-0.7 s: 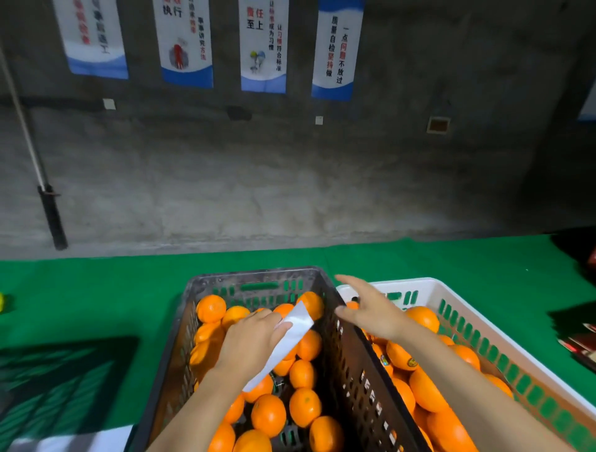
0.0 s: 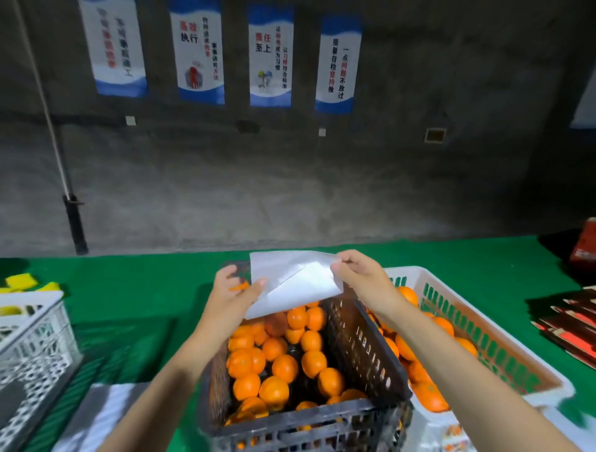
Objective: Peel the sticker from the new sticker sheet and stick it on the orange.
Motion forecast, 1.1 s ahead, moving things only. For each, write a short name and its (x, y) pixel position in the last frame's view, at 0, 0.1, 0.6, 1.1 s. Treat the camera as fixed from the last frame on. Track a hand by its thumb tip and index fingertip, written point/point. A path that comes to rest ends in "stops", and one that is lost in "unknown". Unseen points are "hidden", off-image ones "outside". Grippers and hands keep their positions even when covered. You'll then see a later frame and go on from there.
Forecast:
white sticker backing sheet: (292, 281) (294, 287) (411, 318) outside
left hand: (262, 278)/(247, 267) (263, 294)/(265, 299) (382, 323)/(374, 316) outside/(560, 451)
right hand: (334, 265)/(333, 272) (337, 272)/(337, 278) (447, 316)/(449, 322) outside

